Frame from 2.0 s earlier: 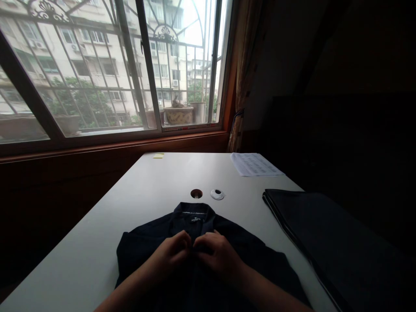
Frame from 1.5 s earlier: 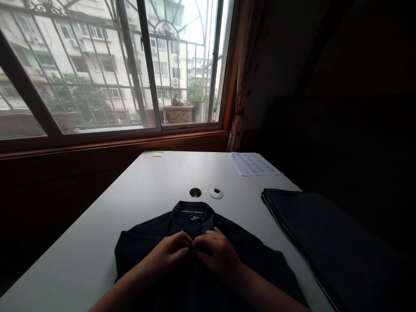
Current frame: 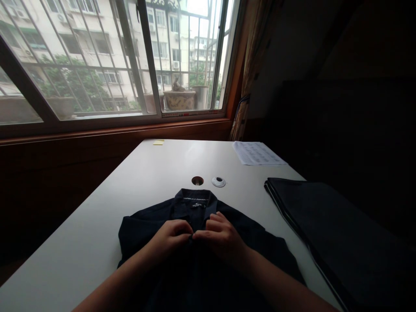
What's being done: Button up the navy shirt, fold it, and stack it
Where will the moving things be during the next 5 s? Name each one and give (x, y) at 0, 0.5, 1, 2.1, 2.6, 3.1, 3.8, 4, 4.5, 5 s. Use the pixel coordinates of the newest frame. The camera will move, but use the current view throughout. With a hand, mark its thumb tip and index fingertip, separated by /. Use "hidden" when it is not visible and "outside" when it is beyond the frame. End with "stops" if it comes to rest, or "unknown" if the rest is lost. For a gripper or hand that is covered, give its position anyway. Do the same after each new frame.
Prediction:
left hand: (192, 237)/(193, 239) (194, 246)/(196, 244) (194, 246)/(197, 243) (193, 239)/(191, 241) (193, 239)/(191, 242) (191, 240)/(194, 234) (192, 239)/(193, 236) (193, 239)/(193, 238) (193, 240)/(192, 236) (189, 241)/(192, 236)

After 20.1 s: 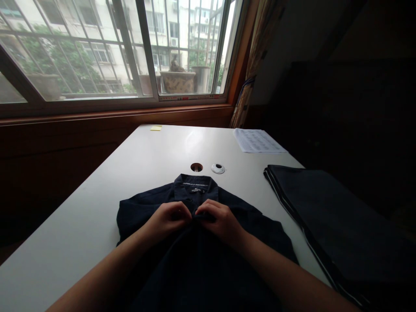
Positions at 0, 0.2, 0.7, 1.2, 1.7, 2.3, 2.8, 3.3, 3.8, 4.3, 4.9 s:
left hand: (190, 222)/(190, 221) (191, 221)/(189, 221) (191, 220)/(192, 213) stops

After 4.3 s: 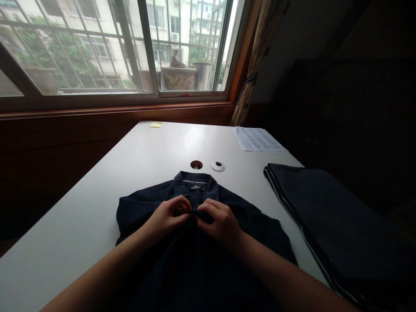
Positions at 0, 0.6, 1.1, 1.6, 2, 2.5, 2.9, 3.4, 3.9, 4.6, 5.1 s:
left hand: (193, 217)/(190, 212) (194, 215)/(191, 213) (194, 215)/(190, 215) (193, 210)/(194, 211) (191, 218)/(195, 215) (181, 203)/(184, 205) (171, 193)/(174, 194) (172, 191)/(173, 190) (179, 194)/(179, 192) (193, 229)/(176, 231) (191, 221)/(183, 225)
right hand: (197, 215)/(197, 216) (196, 216)/(194, 214) (195, 217)/(195, 215) (196, 219)/(195, 217) (198, 218)/(196, 215) (208, 215)/(206, 211) (214, 203)/(213, 200) (200, 208)/(192, 201) (190, 222)/(184, 219) (202, 218)/(195, 221) (204, 219)/(199, 223)

